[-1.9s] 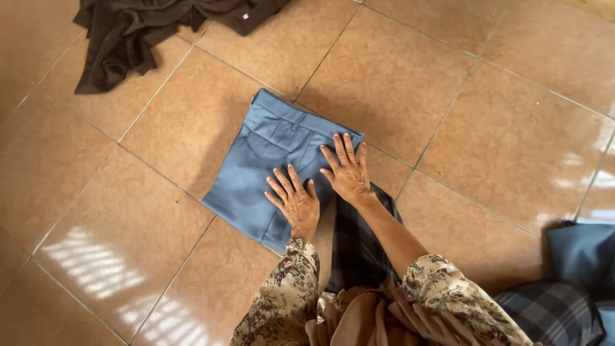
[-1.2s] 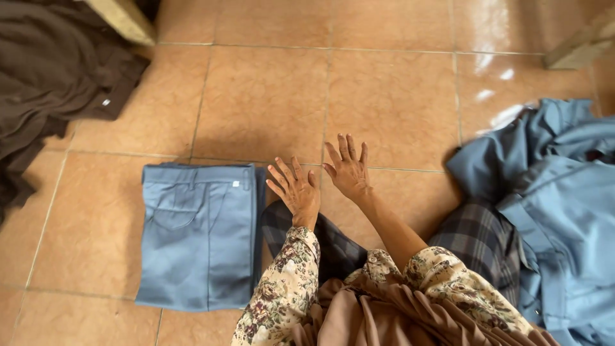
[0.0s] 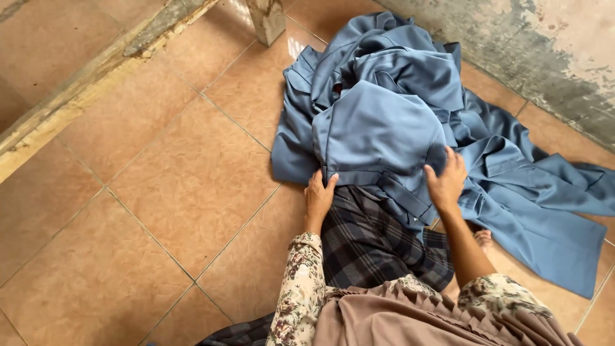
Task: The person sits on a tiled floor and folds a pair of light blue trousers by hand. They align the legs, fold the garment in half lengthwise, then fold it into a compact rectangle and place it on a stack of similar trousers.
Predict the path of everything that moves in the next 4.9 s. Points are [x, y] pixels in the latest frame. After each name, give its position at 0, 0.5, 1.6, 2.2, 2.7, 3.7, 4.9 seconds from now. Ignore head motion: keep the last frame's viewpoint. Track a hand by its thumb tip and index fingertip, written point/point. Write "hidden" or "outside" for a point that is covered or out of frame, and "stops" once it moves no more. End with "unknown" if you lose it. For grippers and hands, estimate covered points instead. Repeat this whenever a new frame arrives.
light blue trousers: [382, 139] [341, 136] [315, 169] [299, 192] [293, 197] [259, 216] [194, 263]
left hand: [337, 175]/[323, 168] [273, 171]/[274, 167] [238, 245]/[239, 243] [207, 291]/[218, 291] [221, 278]/[217, 291] [141, 299]/[112, 323] [130, 330]/[150, 318]
right hand: [426, 168]/[447, 145] [390, 128]/[403, 98] [265, 180]/[260, 173] [239, 287]/[217, 275] [284, 241]/[260, 234] [248, 266]/[219, 258] [259, 254]/[252, 252]

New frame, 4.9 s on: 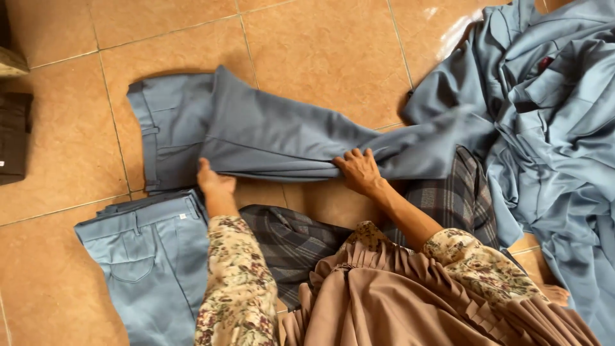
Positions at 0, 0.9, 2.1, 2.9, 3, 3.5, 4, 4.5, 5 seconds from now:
light blue trousers: [283, 139] [265, 141] [256, 140] [231, 132] [225, 129] [206, 94] [242, 143] stops
left hand: [197, 159]/[211, 160] [204, 160]/[213, 170] [260, 163]/[260, 176] [219, 151]/[223, 146] [204, 150]/[208, 145] [124, 114]/[135, 98] [223, 158]/[190, 162] [277, 185]/[265, 169] [276, 191]/[260, 166]
right hand: [345, 171]/[339, 164] [355, 144]/[353, 140] [333, 209]/[338, 188] [322, 153]/[313, 135] [339, 146]/[330, 132] [367, 93]/[345, 78] [346, 161]/[346, 151] [351, 134]/[362, 133] [371, 151]/[380, 146]

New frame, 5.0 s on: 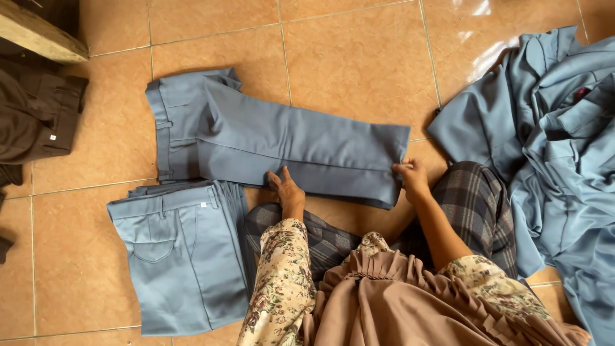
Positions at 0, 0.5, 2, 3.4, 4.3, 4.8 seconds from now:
light blue trousers: [269, 142] [271, 142] [317, 146] [286, 140] [344, 141] [345, 141]
left hand: [295, 194]/[284, 168] [294, 192]/[285, 177] [396, 222]/[387, 198] [279, 186]/[264, 155] [380, 218]/[373, 219] [353, 199]/[350, 204]
right hand: [393, 166]/[402, 162] [383, 170]/[403, 165] [434, 141]/[445, 113] [380, 179]/[385, 178] [356, 144]/[366, 117] [350, 187]/[349, 164]

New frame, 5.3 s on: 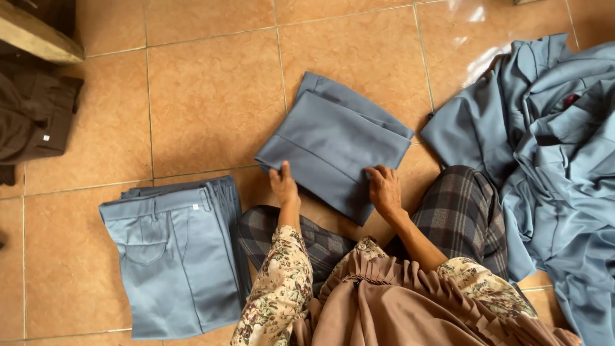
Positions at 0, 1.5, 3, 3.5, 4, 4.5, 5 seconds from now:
light blue trousers: [336, 146] [331, 150] [331, 149] [333, 149] [333, 148] [337, 146] [284, 162]
left hand: [283, 161]/[272, 169] [336, 208]/[335, 212] [344, 201]/[339, 212] [344, 202]/[340, 211] [337, 201]/[340, 212] [308, 174]/[290, 191] [283, 168]/[250, 165]
right hand: [371, 178]/[366, 170] [394, 130]/[394, 131] [399, 131]/[402, 123] [395, 136]/[395, 129] [401, 128]/[404, 122] [324, 219]/[340, 180] [332, 216]/[318, 191]

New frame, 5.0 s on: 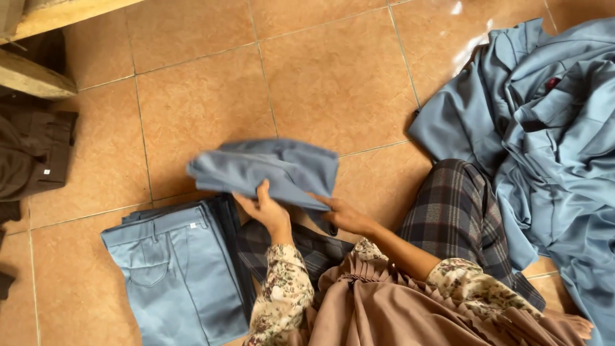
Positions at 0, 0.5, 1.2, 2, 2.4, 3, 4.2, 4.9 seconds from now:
light blue trousers: [269, 173] [327, 141] [325, 140] [330, 131] [332, 133] [333, 138] [336, 134] [341, 142]
left hand: [268, 178]/[236, 179] [289, 154]/[284, 144] [286, 190]/[283, 189] [280, 169]/[282, 174] [295, 173]/[289, 177] [276, 178]/[270, 184] [283, 159]/[275, 154] [329, 196]/[324, 201]
right hand: [322, 221]/[306, 197] [376, 185]/[380, 168] [382, 178]/[382, 182] [405, 137]/[402, 141] [405, 140]/[403, 145] [400, 155]/[401, 160] [385, 115]/[389, 108] [384, 179]/[395, 164]

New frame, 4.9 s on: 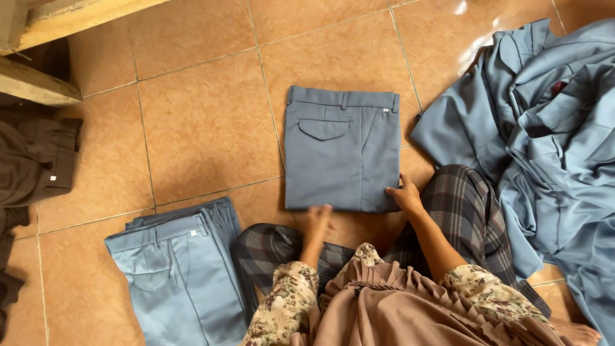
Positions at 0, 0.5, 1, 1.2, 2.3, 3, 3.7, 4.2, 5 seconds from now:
light blue trousers: [343, 151] [337, 162] [326, 186] [278, 207] [167, 298] [176, 300] [176, 300] hidden hidden
light blue trousers: hidden hidden hidden hidden hidden hidden outside outside [583, 192]
left hand: [331, 205]/[326, 209] [338, 207]/[325, 204] [299, 212]/[293, 202] [246, 240]/[238, 223] [208, 326]/outside [256, 220]/[231, 210] [357, 183]/[348, 161] [483, 190]/[495, 166] [482, 154]/[477, 133]
right hand: [387, 188]/[398, 172] [378, 174]/[379, 180] [371, 139]/[375, 135] [324, 126]/[327, 117] [215, 226]/[204, 206] [261, 202]/[253, 182] [371, 170]/[379, 150] [509, 171]/[534, 152] [586, 246]/[573, 228]

